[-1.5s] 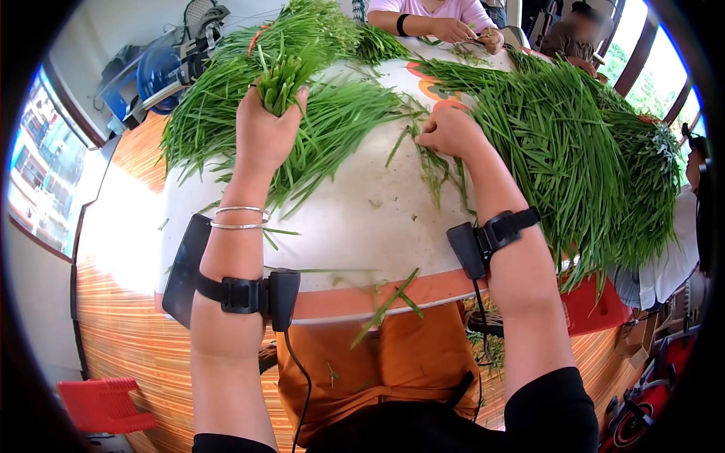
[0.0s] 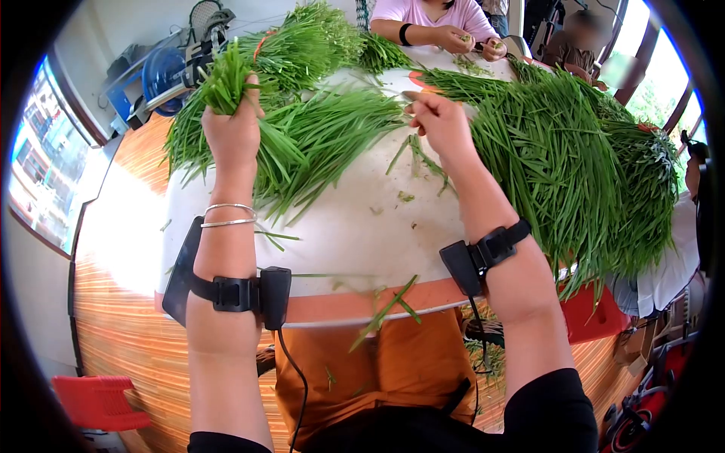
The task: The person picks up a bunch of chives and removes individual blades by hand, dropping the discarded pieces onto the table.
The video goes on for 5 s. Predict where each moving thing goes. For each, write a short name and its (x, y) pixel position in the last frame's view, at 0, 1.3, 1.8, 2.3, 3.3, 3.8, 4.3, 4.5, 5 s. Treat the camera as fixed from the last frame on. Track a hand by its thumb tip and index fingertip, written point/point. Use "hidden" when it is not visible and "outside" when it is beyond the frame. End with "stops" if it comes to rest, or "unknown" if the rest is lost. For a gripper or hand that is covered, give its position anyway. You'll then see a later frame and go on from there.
bunch of green chives: (230, 86) (256, 94) (260, 88) (257, 92) (260, 94) (266, 94) (250, 94) (210, 98) (238, 90)
left hand: (261, 76)/(259, 78) (249, 102)/(234, 82) (258, 99)/(244, 86) (257, 97)/(247, 88) (257, 100)/(244, 85) (274, 101)/(261, 81) (261, 92)/(252, 79) (230, 80)/(221, 76) (263, 82)/(256, 77)
right hand: (407, 102)/(403, 99) (441, 132)/(449, 127) (459, 134)/(465, 130) (463, 135)/(471, 128) (421, 144)/(423, 140) (381, 155)/(378, 133) (371, 158)/(375, 142) (387, 149)/(401, 148) (422, 80)/(406, 94)

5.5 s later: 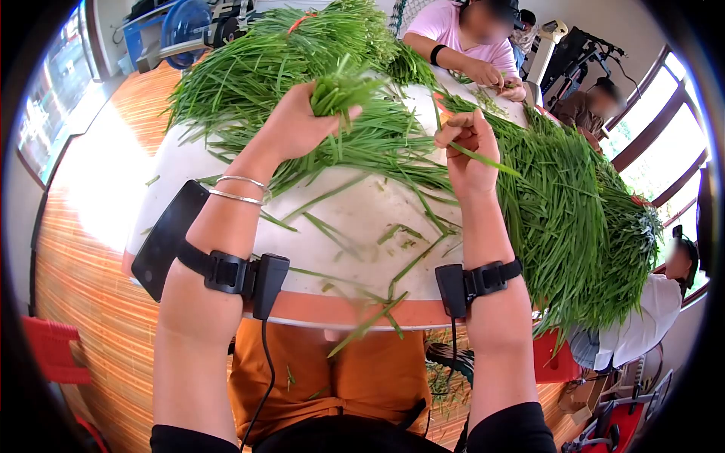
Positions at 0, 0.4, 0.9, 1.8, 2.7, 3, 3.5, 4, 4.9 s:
bunch of green chives: (336, 95) (342, 98) (350, 101) (337, 96) (361, 115) (363, 121) (318, 78) (318, 81) (323, 82)
single chive blade: (476, 156) (376, 142) hidden hidden hidden hidden hidden hidden hidden
single chive blade: hidden hidden hidden (435, 153) (365, 169) hidden hidden hidden hidden
left hand: (358, 104)/(350, 106) (371, 118)/(376, 110) (378, 112)/(377, 116) (340, 102)/(334, 89) (373, 131)/(371, 123) (375, 138)/(369, 127) (350, 78)/(346, 80) (347, 78)/(342, 85) (349, 84)/(340, 71)
right hand: (480, 110)/(449, 119) (388, 153)/(374, 168) (373, 171)/(363, 175) (436, 121)/(434, 124) (385, 152)/(383, 156) (390, 140)/(390, 130) (372, 178)/(363, 173) (365, 193)/(348, 178) (439, 116)/(423, 111)

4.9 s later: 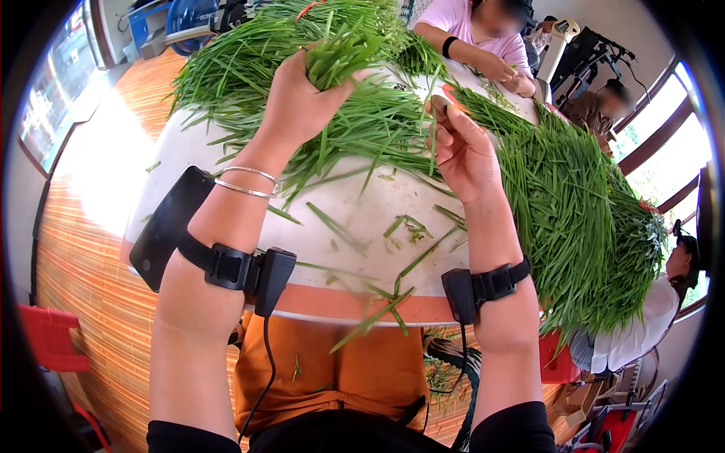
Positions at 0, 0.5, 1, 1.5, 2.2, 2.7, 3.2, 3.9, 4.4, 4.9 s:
bunch of green chives: (334, 66) (386, 121) (384, 112) (348, 73) (308, 54) (327, 59) (382, 109) (375, 100) (326, 63) (394, 118)
left hand: (362, 68)/(352, 56) (372, 128)/(391, 100) (374, 125)/(379, 109) (383, 86)/(380, 81) (343, 44)/(335, 43) (355, 56)/(348, 52) (395, 128)/(387, 115) (402, 125)/(395, 108) (365, 70)/(362, 65) (380, 122)/(387, 97)
right hand: (454, 107)/(437, 101) (437, 114)/(412, 107) (422, 130)/(405, 114) (397, 142)/(383, 142) (387, 172)/(371, 155) (455, 104)/(447, 117) (396, 134)/(392, 151) (429, 116)/(416, 108) (430, 119)/(425, 118) (412, 136)/(406, 133)

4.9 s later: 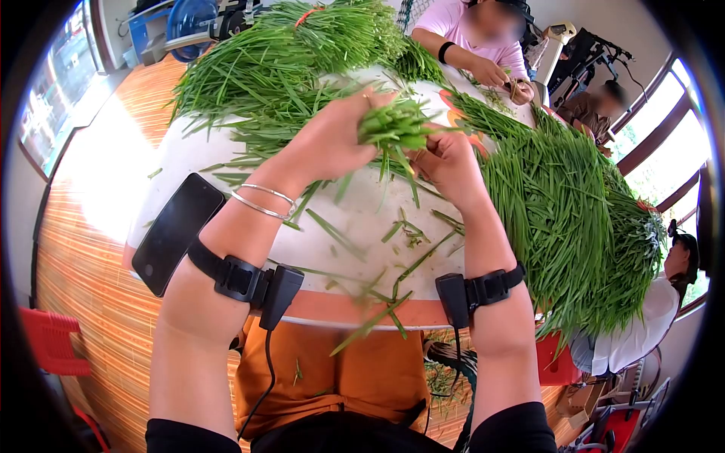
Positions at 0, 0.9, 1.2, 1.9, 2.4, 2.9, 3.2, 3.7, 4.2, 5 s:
bunch of green chives: (391, 126) (308, 60) (332, 93) (285, 82) (328, 69) (291, 52) (292, 54) (324, 84) (327, 83) (320, 80)
single chive blade: hidden hidden hidden hidden hidden hidden hidden hidden (448, 129) (447, 93)
left hand: (377, 130)/(384, 105) (346, 59)/(341, 52) (293, 12)/(317, 12) (224, 12)/(247, 23) (310, 79)/(307, 41) (289, 59)/(283, 31) (294, 62)/(287, 34) (316, 92)/(305, 59) (324, 96)/(311, 64) (339, 88)/(329, 75)
right hand: (409, 142)/(403, 140) (444, 111)/(449, 92) (376, 155)/(407, 89) (474, 104)/(461, 103) (440, 174)/(435, 151) (431, 151)/(440, 141) (425, 164)/(429, 149) (410, 161)/(408, 150) (457, 112)/(449, 113) (489, 109)/(473, 100)

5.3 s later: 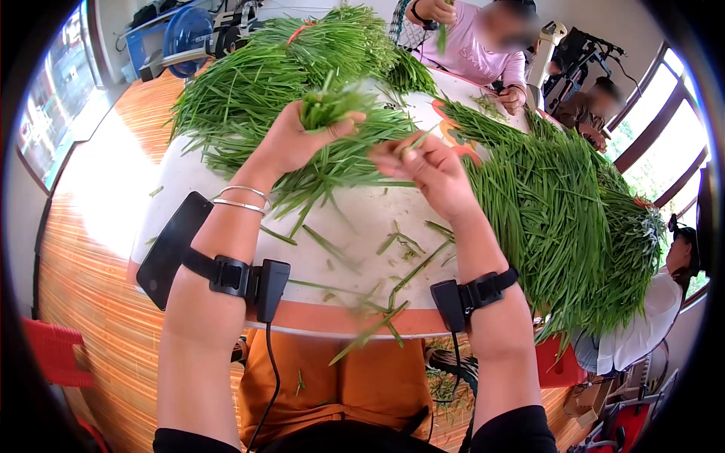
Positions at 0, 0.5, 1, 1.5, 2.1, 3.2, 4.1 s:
bunch of green chives: (326, 111) (308, 98) (309, 99) (325, 107) (326, 110) (350, 134) (336, 114)
left hand: (353, 117)/(355, 115) (337, 107)/(341, 98) (344, 104)/(336, 106) (352, 114)/(344, 117) (356, 119)/(356, 110) (336, 146)/(339, 115) (331, 123)/(320, 95)
right hand: (415, 140)/(403, 141) (385, 171)/(376, 168) (415, 183)/(420, 179) (424, 142)/(414, 131) (409, 152)/(400, 145) (406, 168)/(408, 159) (457, 121)/(451, 122)

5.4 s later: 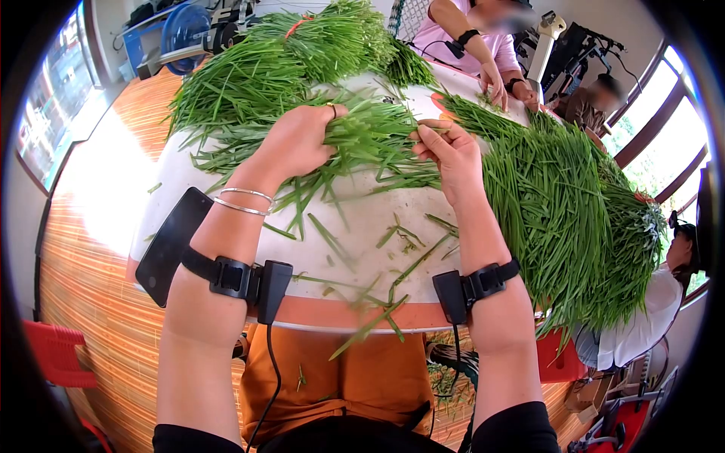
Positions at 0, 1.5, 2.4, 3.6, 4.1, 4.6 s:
bunch of green chives: (356, 134) (349, 118) (350, 117) (377, 146) (353, 114) (348, 111)
left hand: (330, 145)/(343, 111) (335, 131)/(334, 107) (339, 129)/(338, 104) (362, 158)/(370, 136) (339, 131)/(344, 99) (335, 121)/(335, 91)
right hand: (423, 126)/(419, 122) (422, 192)/(403, 191) (436, 122)/(431, 127) (404, 142)/(400, 133) (414, 179)/(416, 174) (446, 120)/(438, 112)

